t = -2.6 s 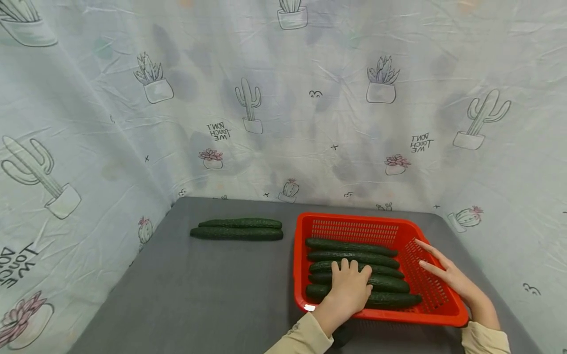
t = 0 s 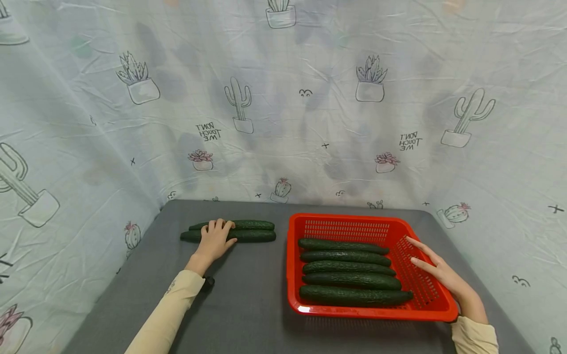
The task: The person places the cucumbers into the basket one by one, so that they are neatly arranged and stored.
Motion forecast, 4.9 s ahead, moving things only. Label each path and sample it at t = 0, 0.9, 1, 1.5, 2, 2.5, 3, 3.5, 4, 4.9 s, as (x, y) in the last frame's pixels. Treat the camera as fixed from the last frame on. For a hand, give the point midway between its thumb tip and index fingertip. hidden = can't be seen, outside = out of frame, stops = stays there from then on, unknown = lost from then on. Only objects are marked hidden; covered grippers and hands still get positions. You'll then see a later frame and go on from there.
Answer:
dark green cucumber: (228, 236) (227, 237) (228, 237) (230, 235) (236, 228) (235, 227) (238, 220) (257, 217) (277, 217) (312, 220)
left hand: (232, 235) (229, 239) (230, 239) (233, 236) (241, 230) (243, 226) (246, 221) (264, 218) (285, 218) (322, 221)

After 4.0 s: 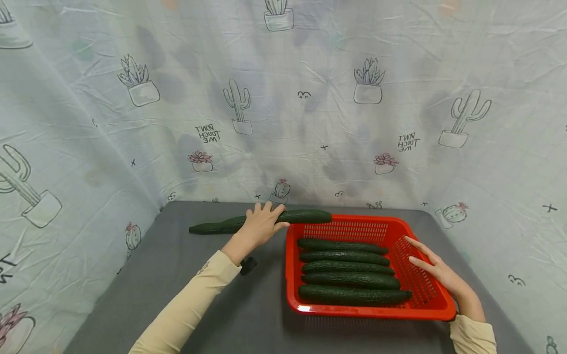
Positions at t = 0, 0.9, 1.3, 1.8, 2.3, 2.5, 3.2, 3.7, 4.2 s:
dark green cucumber: (276, 217) (312, 221) (330, 226) (340, 235) (344, 240) (346, 242) stops
left hand: (285, 219) (321, 221) (341, 224) (354, 234) (359, 240) (360, 240) (356, 244) (356, 244) (350, 235)

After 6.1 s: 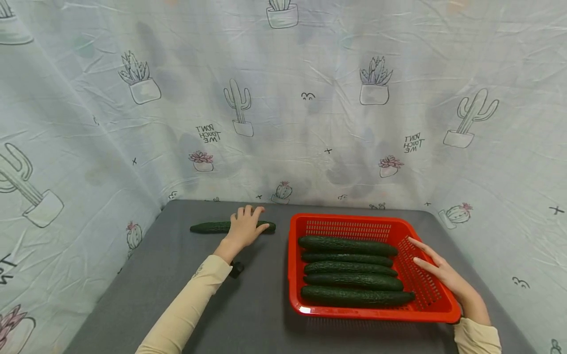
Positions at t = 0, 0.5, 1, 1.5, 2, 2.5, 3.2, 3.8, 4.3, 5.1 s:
dark green cucumber: (233, 227) (233, 227) (233, 227) (232, 227) (231, 228) (233, 223) (241, 216) (258, 215) (282, 216) (324, 228)
left hand: (263, 218) (248, 218) (245, 222) (245, 226) (245, 227) (248, 218) (258, 211) (276, 212) (300, 213) (343, 227)

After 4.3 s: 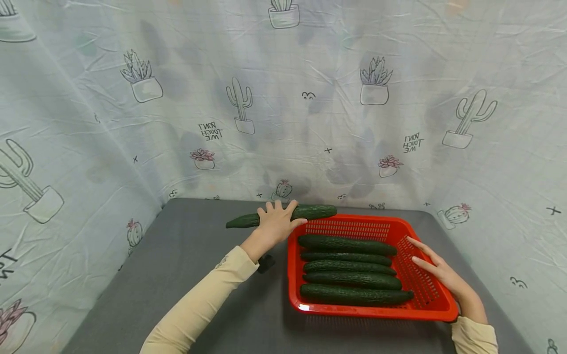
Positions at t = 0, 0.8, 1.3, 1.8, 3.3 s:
dark green cucumber: (282, 214) (323, 227) (344, 239) (350, 247) (350, 264)
left hand: (300, 212) (343, 225) (364, 239) (370, 249) (368, 266)

